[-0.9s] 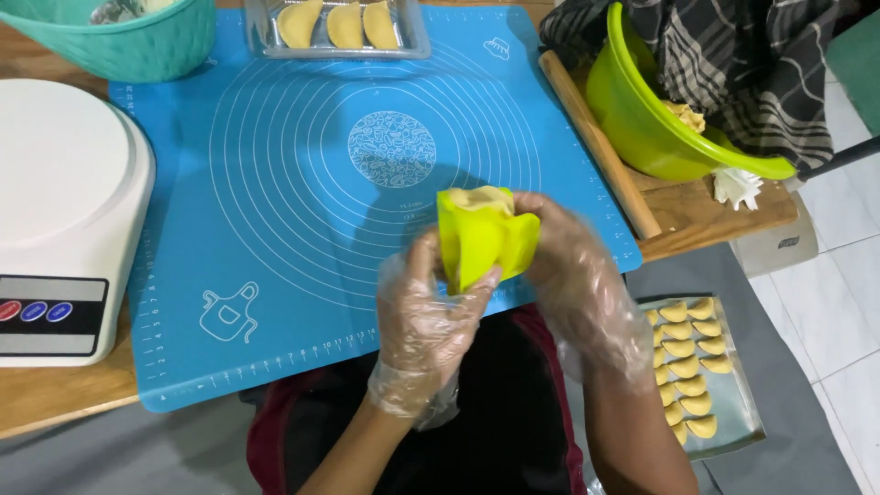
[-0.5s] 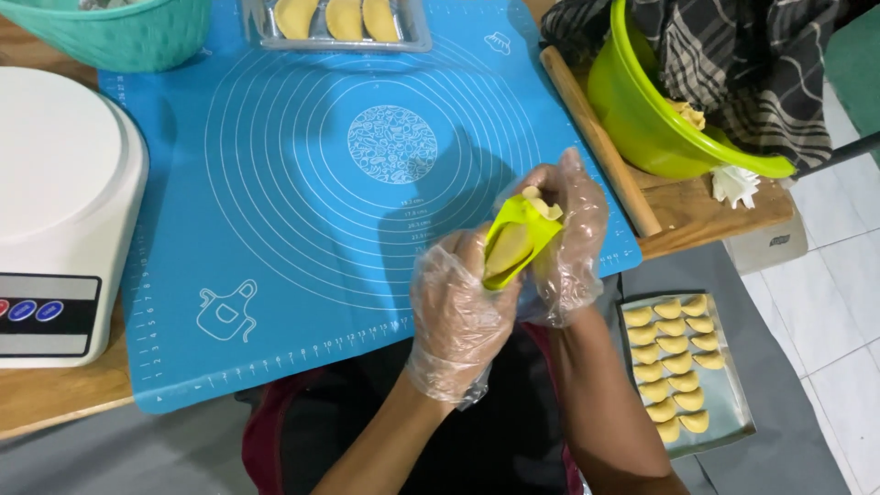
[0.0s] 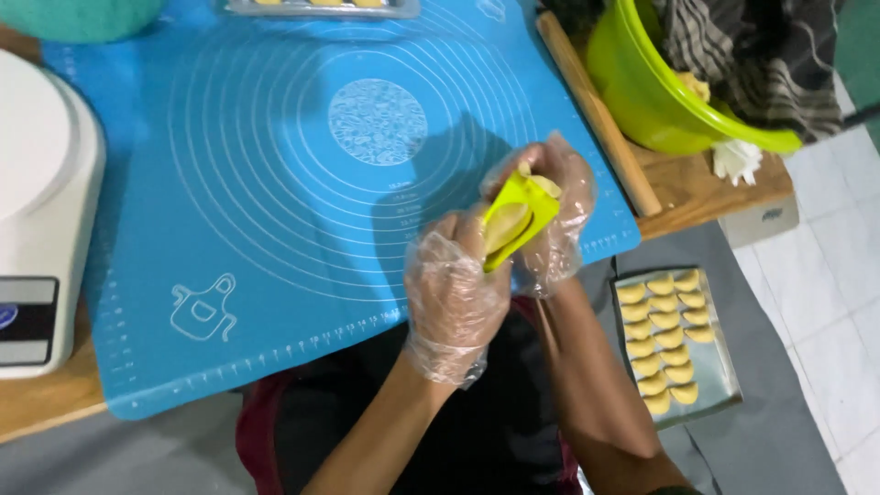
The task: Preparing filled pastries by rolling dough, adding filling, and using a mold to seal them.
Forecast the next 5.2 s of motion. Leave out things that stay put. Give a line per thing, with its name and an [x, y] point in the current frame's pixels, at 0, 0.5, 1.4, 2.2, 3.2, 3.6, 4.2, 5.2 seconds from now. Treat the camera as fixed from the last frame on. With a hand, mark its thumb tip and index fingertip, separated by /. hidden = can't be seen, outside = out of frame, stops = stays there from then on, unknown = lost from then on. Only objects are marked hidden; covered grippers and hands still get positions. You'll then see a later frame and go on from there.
lime green pastry mold: [516, 220] [526, 220] [558, 264] [519, 235] [480, 228] [481, 218] [381, 177] [458, 208]
strip of excess dough: [542, 182] [576, 168] [612, 232] [566, 191] [516, 194] [534, 183] [482, 294] [480, 106]
left hand: [500, 242]/[491, 223] [531, 237]/[496, 206] [535, 263]/[526, 236] [525, 246]/[506, 221] [514, 253]/[491, 193] [499, 246]/[472, 186] [373, 167]/[381, 154] [501, 242]/[461, 184]
right hand: [553, 150]/[512, 185] [570, 146]/[528, 154] [619, 151]/[535, 179] [587, 192]/[533, 185] [516, 207]/[516, 178] [569, 161]/[539, 169] [523, 225]/[506, 229] [518, 121]/[467, 170]

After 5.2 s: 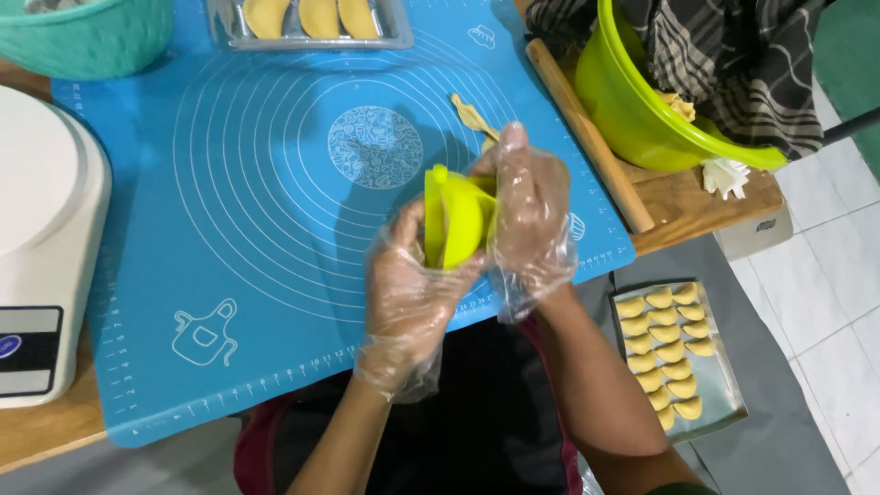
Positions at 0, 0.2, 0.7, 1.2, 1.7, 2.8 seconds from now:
lime green pastry mold: [458, 219] [467, 204] [411, 191] [420, 197] [427, 200] [414, 197]
strip of excess dough: [474, 120] [474, 120] [484, 137] [687, 36] hidden hidden
left hand: [501, 251]/[461, 194] [492, 242]/[434, 172] [453, 248]/[390, 143] [443, 248]/[404, 158] [445, 261]/[413, 159] [447, 247]/[444, 190]
right hand: [514, 132]/[466, 181] [550, 117]/[468, 178] [486, 174]/[490, 130] [721, 26]/[712, 13] [648, 72]/[644, 42] [456, 225]/[461, 187]

